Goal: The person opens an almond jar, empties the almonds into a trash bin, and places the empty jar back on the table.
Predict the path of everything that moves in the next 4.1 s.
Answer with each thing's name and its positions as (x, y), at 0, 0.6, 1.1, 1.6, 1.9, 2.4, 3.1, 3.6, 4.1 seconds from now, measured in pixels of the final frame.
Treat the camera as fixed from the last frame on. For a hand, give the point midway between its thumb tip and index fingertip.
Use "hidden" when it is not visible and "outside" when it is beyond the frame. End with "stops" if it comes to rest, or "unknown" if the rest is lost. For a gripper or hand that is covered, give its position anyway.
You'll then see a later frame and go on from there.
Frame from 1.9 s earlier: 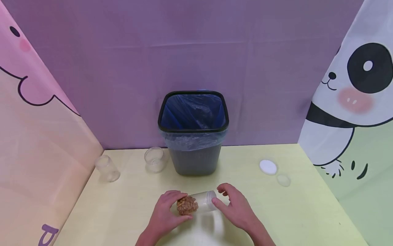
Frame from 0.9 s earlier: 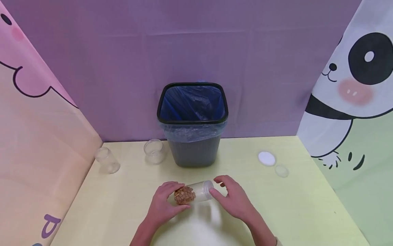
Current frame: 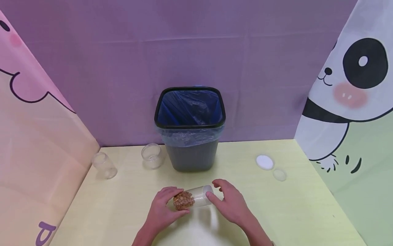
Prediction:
right hand: (204, 187) (203, 193) (201, 190) (206, 195) (204, 195) (204, 191) (206, 196) (205, 192) (203, 195)

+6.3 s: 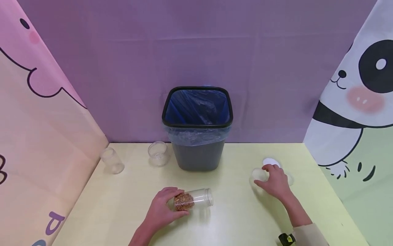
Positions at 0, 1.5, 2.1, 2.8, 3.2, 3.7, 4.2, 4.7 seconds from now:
clear plastic almond jar: (193, 200) (194, 204) (194, 206) (192, 207) (190, 207) (190, 208) (187, 206) (185, 206)
translucent round jar lid: (260, 176) (268, 178) (268, 179) (268, 179) (268, 179) (268, 179) hidden hidden
left hand: (182, 200) (182, 204) (182, 206) (180, 207) (179, 207) (179, 208) (176, 207) (174, 207)
right hand: (252, 173) (262, 177) (261, 178) (254, 156) (243, 137) (234, 119) (228, 106) (222, 106)

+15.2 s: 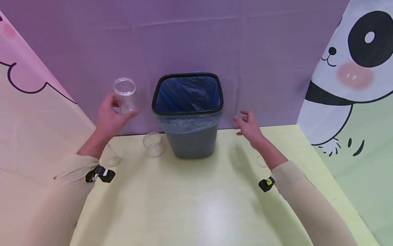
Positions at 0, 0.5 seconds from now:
clear plastic almond jar: (126, 96) (127, 118)
left hand: (128, 104) (129, 124)
right hand: (232, 114) (230, 130)

